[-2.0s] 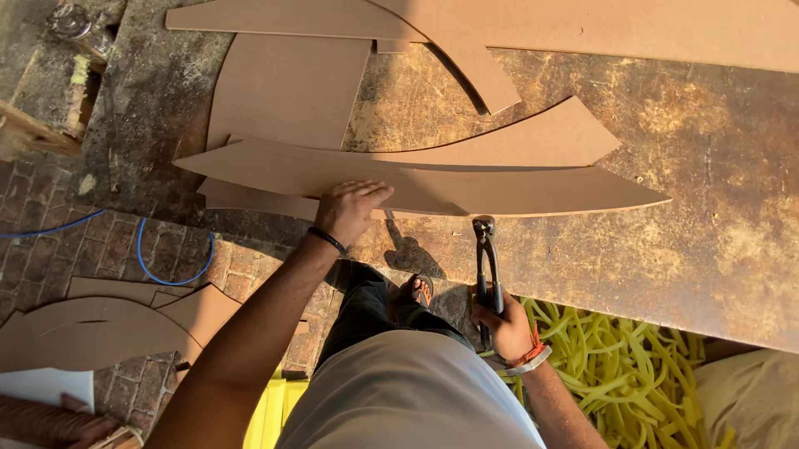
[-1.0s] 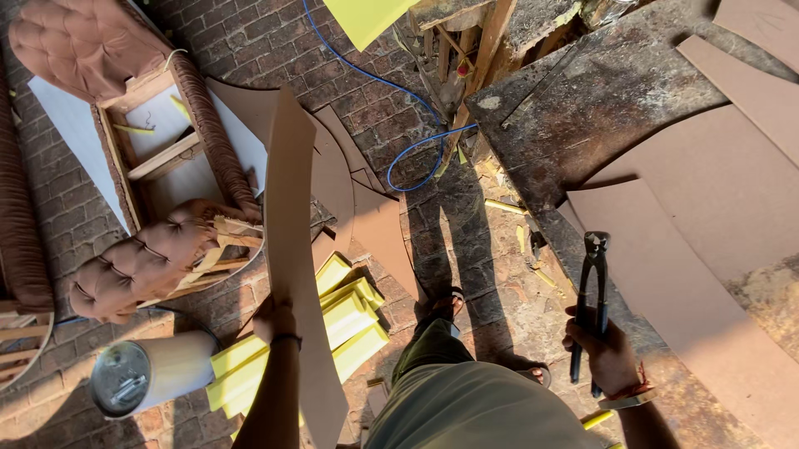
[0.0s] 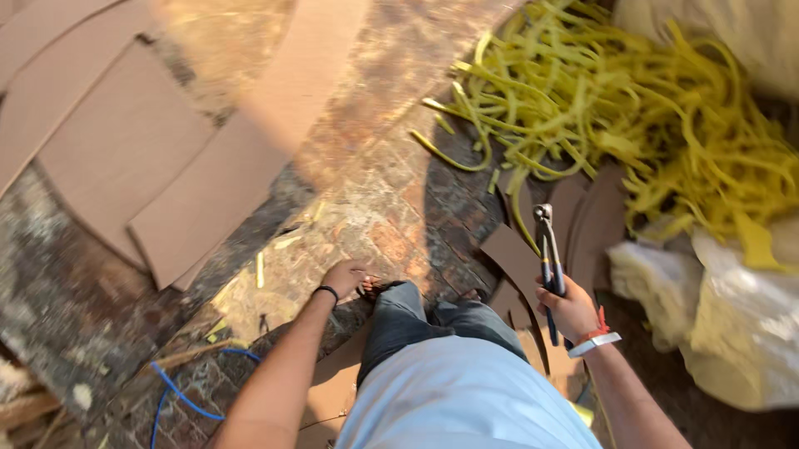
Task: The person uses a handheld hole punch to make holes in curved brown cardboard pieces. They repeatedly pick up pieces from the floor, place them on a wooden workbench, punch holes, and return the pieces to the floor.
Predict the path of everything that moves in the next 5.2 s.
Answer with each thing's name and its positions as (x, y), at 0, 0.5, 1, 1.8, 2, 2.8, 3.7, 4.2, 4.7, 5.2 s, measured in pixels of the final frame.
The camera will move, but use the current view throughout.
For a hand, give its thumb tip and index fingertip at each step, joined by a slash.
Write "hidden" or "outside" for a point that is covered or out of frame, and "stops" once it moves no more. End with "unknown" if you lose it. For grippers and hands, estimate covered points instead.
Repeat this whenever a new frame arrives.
metal pincers with blue handles: (549, 262) (589, 389) (543, 364) (542, 378) (555, 396) (433, 136) outside stops
wide arc-shaped brown board: (514, 259) (514, 259) (529, 311) (531, 326) (528, 313) (331, 61) outside outside outside (250, 4)
wide arc-shaped brown board: hidden hidden hidden hidden hidden hidden outside outside outside (287, 17)
left hand: (373, 270)/(374, 266) (461, 285)/(462, 278) (487, 283)/(484, 273) (505, 286)/(502, 289) (492, 299)/(490, 299) (272, 203)/(271, 199) (185, 138)/(196, 129) (145, 44)/(125, 8) (217, 14)/outside outside
right hand: (537, 292)/(536, 284) (551, 388)/(552, 388) (508, 362)/(505, 356) (513, 380)/(511, 373) (528, 393)/(527, 386) (425, 152)/(424, 140) (169, 131)/(153, 94) (175, 30)/outside outside outside

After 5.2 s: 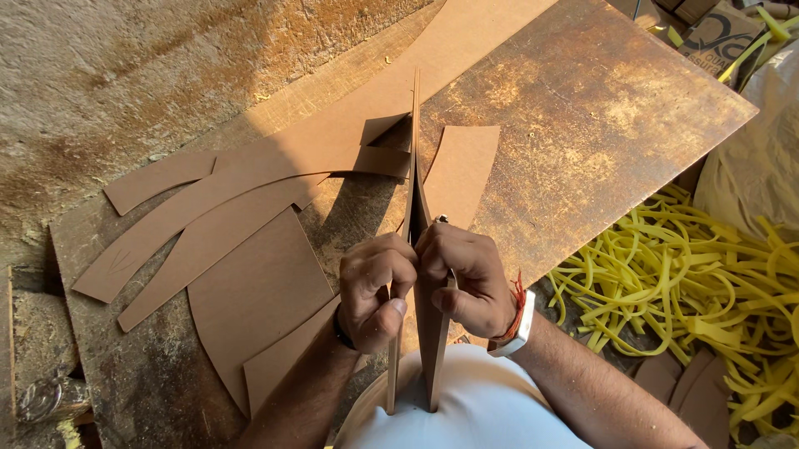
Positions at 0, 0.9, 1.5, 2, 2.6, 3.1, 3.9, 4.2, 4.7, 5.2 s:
metal pincers with blue handles: (438, 239) (438, 239) (444, 247) (384, 242) (310, 169) (350, 260) (354, 242) (354, 240) (339, 263) (342, 254)
wide arc-shaped brown board: (406, 231) (311, 209) (327, 202) (287, 259) (305, 273) (287, 262) (304, 247) (304, 249) (294, 264) (303, 262)
wide arc-shaped brown board: (426, 231) (541, 144) (518, 142) stops
left hand: (402, 304)/(397, 289) (304, 265)/(291, 278) (407, 311)/(391, 319) (192, 390)/(208, 382) (304, 387)/(289, 390) (280, 373)/(261, 383) (267, 372)/(248, 374) (265, 368)/(245, 374) (239, 336)/(243, 374) (274, 357)/(256, 371)
right hand: (436, 300)/(444, 279) (650, 168)/(647, 171) (443, 301)/(468, 264) (419, 268)/(412, 262) (338, 245)/(333, 230) (371, 265)/(365, 271) (379, 235)/(380, 244) (374, 237)/(375, 242) (366, 284)/(360, 278) (372, 276)/(364, 276)

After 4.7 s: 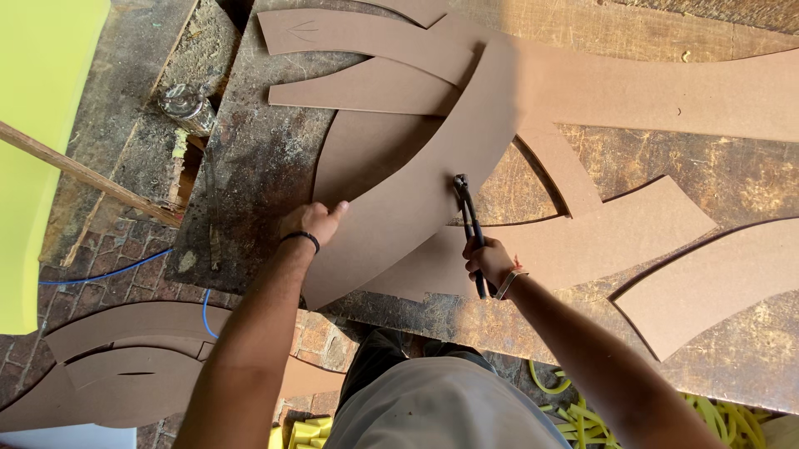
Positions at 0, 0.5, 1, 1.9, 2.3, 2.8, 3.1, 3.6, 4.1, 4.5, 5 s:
metal pincers with blue handles: (472, 227) (480, 219) (463, 207) (494, 222) (493, 256) (423, 247) (425, 248) (417, 260) (331, 290) (303, 294) (351, 301)
wide arc-shaped brown board: (431, 187) (436, 190) (438, 185) (440, 184) (401, 144) (394, 168) (396, 173) (347, 184) (216, 392) outside (107, 388)
left hand: (345, 205)/(323, 235) (353, 244)/(331, 239) (418, 270)/(410, 223) (427, 263)/(409, 209) (361, 201)/(360, 179) (329, 193)/(331, 185) (331, 198)/(335, 190) (306, 190)/(299, 215) outside outside (266, 352)/(268, 351)
right hand: (473, 262)/(474, 252) (483, 259)/(477, 252) (481, 248)/(476, 251) (488, 260)/(483, 256) (480, 284)/(473, 274) (434, 249)/(431, 246) (443, 249)/(440, 245) (437, 282)/(434, 272) (395, 282)/(389, 272) (391, 278)/(383, 272) (427, 309)/(424, 299)

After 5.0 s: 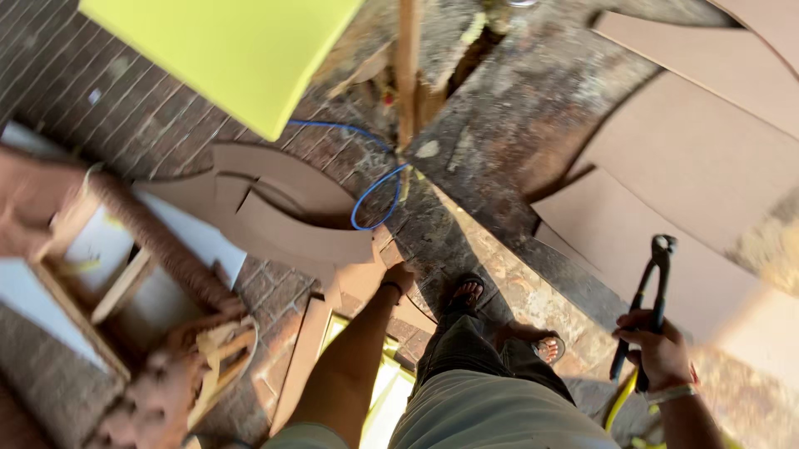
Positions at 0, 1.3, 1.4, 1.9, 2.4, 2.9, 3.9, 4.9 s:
metal pincers with blue handles: (647, 303) outside outside outside outside outside outside outside
left hand: (420, 276)/(417, 274) outside outside outside outside outside outside outside
right hand: (623, 333)/(625, 322) outside outside outside outside outside outside outside

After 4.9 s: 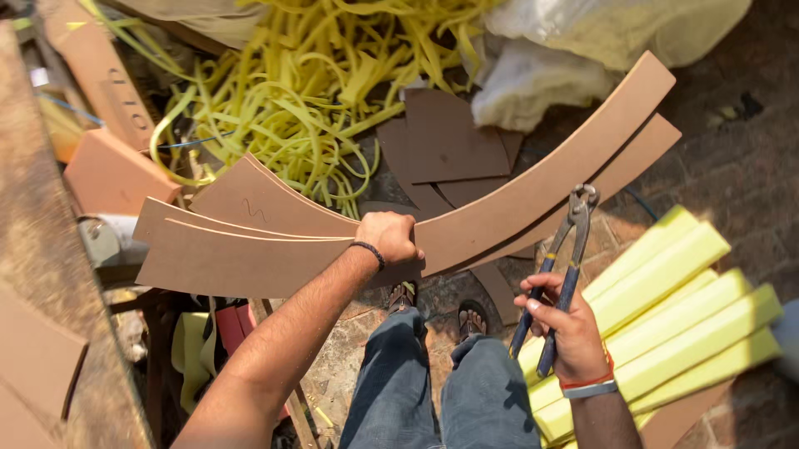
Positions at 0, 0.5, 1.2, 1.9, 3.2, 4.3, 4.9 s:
metal pincers with blue handles: (559, 274) (295, 229) outside outside outside outside (46, 390)
long curved brown board strip: (443, 237) outside outside outside outside outside outside
long curved brown board strip: (452, 249) (101, 423) outside outside outside outside outside
narrow curved brown board with pencil mark: (337, 231) outside outside outside stops
left hand: (420, 255)/(403, 235) (143, 425)/(107, 395) outside outside outside outside outside
right hand: (531, 299)/(531, 277) (321, 262)/(303, 245) (107, 448)/(94, 435) outside (29, 447)/(19, 440) (51, 430)/(32, 432) (99, 382)/(91, 384)

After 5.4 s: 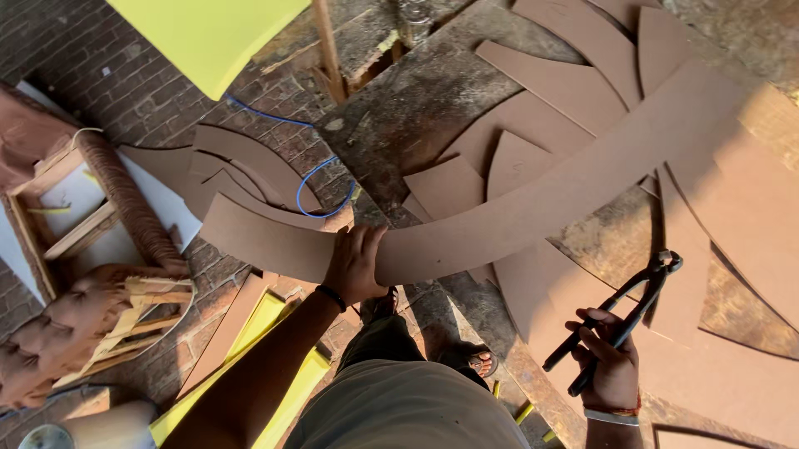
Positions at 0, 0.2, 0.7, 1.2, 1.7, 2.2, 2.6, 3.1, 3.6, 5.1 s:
metal pincers with blue handles: (624, 314) (494, 247) (395, 227) (514, 380) outside (596, 445) (540, 381) (606, 365) stops
long curved brown board strip: (462, 239) (332, 202) (197, 217) (240, 202) hidden hidden hidden hidden hidden hidden
narrow curved brown board with pencil mark: (524, 293) (524, 293) (524, 293) (524, 293) (525, 325) (630, 314) (614, 310) (772, 253) outside outside
narrow curved brown board: hidden hidden hidden hidden hidden hidden hidden (752, 241) outside (797, 367)
left hand: (385, 287)/(381, 230) (329, 307)/(296, 269) (249, 257)/(197, 252) (420, 272)/(433, 259) (474, 290)/(528, 286) (594, 273)/(603, 248) (572, 270)/(570, 249) (620, 224)/(595, 210) outside outside
right hand: (583, 333)/(589, 312) (492, 275)/(492, 255) (414, 264)/(415, 249) (494, 397)/(504, 383) outside (537, 445)/(558, 420) (495, 382)/(508, 368) (650, 351)/(685, 365) outside outside

